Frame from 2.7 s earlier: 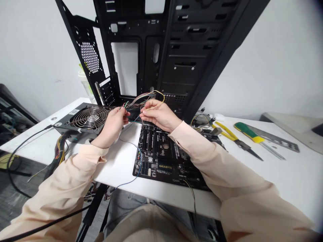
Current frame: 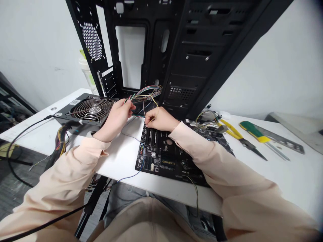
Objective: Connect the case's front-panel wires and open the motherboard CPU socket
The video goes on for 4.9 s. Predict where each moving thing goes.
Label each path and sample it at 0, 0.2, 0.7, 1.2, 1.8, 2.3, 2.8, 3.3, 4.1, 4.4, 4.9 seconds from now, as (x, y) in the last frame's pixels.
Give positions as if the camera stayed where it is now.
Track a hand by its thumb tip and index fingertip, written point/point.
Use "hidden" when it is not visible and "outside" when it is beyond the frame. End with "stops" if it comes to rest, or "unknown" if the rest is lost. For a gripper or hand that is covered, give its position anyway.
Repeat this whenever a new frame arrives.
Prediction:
yellow wire: (153, 100) (153, 100) (161, 97) (163, 95) (155, 100) (154, 101) (153, 102) (152, 102) (147, 106) (147, 108) (155, 102)
right hand: (147, 125)/(147, 126) (146, 125)/(146, 126) (147, 119)/(146, 119) (149, 117)/(149, 117) (147, 124)/(146, 124) (147, 123)/(145, 126) (147, 124)/(145, 126) (146, 124)/(145, 126) (149, 124)/(147, 128) (149, 125)/(145, 129) (147, 124)/(144, 126)

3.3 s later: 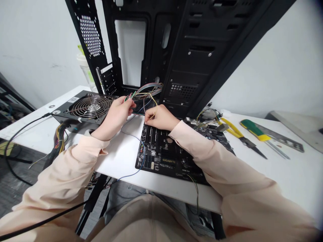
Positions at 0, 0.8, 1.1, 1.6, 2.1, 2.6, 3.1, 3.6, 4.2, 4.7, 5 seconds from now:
multicolored front-panel wire bundle: (137, 91) (138, 91) (138, 91) (139, 90) (140, 92) (140, 92) (139, 92) (139, 92) (138, 98) (138, 99) (139, 102)
yellow wire: (153, 99) (145, 103) (143, 106) (146, 102) (156, 99) stops
green wire: (133, 94) (134, 95) (134, 95) (135, 94) (137, 95) (136, 99) (171, 62) (152, 88) (149, 98) (148, 101) (146, 106)
left hand: (132, 100)/(133, 104) (133, 100)/(134, 104) (133, 100)/(133, 105) (133, 99)/(133, 103) (138, 101)/(136, 106) (143, 105)/(137, 113) (139, 104)/(138, 110) (139, 100)/(135, 106) (146, 118)/(140, 119) (148, 118)/(141, 117) (145, 124)/(141, 124)
right hand: (146, 122)/(145, 124) (150, 122)/(147, 127) (149, 124)/(145, 128) (147, 122)/(144, 124) (144, 115)/(141, 108) (135, 109)/(137, 116) (169, 69)/(163, 72) (146, 92)/(148, 103) (141, 108)/(144, 108) (144, 123)/(142, 118) (148, 123)/(144, 125)

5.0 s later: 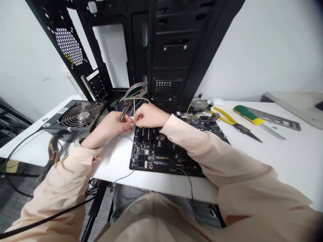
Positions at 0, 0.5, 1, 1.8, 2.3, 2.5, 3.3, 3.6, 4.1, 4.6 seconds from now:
multicolored front-panel wire bundle: (126, 104) (128, 106) (131, 106) (131, 110) (132, 110) (132, 111) (131, 111) (131, 111) (133, 113) (134, 113)
green wire: (134, 108) (142, 107) (141, 107) (140, 108) (140, 109) (140, 109) (139, 109) (138, 109) (138, 110) (135, 108)
left hand: (135, 125)/(131, 125) (134, 128)/(133, 128) (137, 127)/(134, 129) (139, 128)/(135, 128) (138, 129)/(135, 129) (137, 129)/(135, 130) (136, 128)/(136, 129) (137, 128)/(136, 130) stops

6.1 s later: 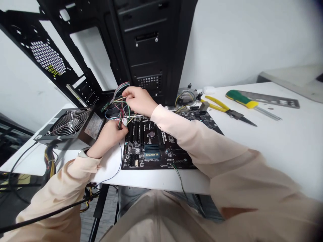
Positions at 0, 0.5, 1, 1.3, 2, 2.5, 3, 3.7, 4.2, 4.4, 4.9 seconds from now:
multicolored front-panel wire bundle: (121, 113) (111, 106) (111, 106) (111, 104) (113, 111) (112, 107) (109, 106) (116, 113) (116, 114) (116, 114) (114, 112)
red wire: (121, 112) (113, 110) (115, 113) (119, 96) (104, 99) (107, 68) (127, 111) (127, 111) (126, 112) (125, 113) (119, 116)
left hand: (125, 130)/(123, 133) (114, 115)/(118, 120) (114, 114)/(120, 120) (112, 115)/(119, 115) (117, 117)/(122, 117) (119, 119)/(124, 118) (113, 115)/(118, 117) (124, 133)/(125, 133) (122, 132)/(123, 134) (121, 132)/(123, 134) (119, 129)/(120, 130)
right hand: (130, 102)/(121, 99) (112, 117)/(122, 124) (114, 123)/(117, 128) (118, 103)/(118, 107) (108, 98)/(106, 103) (96, 57)/(90, 52) (125, 126)/(130, 127) (125, 131)/(123, 129) (125, 133)/(124, 133) (125, 133)/(124, 133) (127, 133)/(124, 137)

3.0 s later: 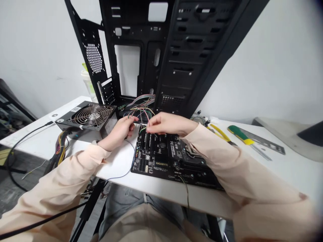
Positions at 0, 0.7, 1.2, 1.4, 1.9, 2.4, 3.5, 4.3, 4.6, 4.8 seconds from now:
multicolored front-panel wire bundle: (133, 110) (136, 117) (136, 117) (136, 117) (136, 116) (138, 114) (133, 103) (136, 119) (136, 120) (137, 123)
red wire: (147, 118) (144, 117) (142, 118) (142, 119) (135, 120) (142, 115) (143, 120) stops
left hand: (134, 118)/(138, 120) (138, 136)/(140, 137) (136, 135)/(139, 137) (136, 135)/(138, 137) (135, 131)/(137, 133) (136, 124)/(137, 125) (130, 104)/(129, 101) (140, 139)/(141, 136) (141, 141)/(141, 139) (140, 145)/(141, 143)
right hand: (146, 130)/(151, 133) (140, 136)/(140, 133) (139, 137)/(139, 136) (139, 137)/(138, 137) (141, 137)/(138, 140) (143, 124)/(144, 123) (152, 140)/(152, 138) (152, 140)/(152, 135) stops

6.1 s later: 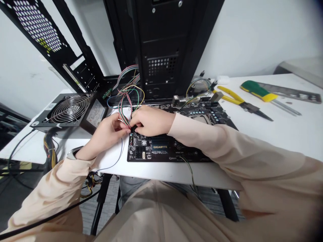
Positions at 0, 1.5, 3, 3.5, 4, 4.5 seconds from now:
multicolored front-panel wire bundle: (124, 108) (124, 108) (122, 98) (123, 92) (121, 99) (123, 100)
blue wire: (122, 148) (122, 148) outside hidden hidden (79, 100)
left hand: (132, 132)/(129, 124) (127, 129)/(121, 140) unknown

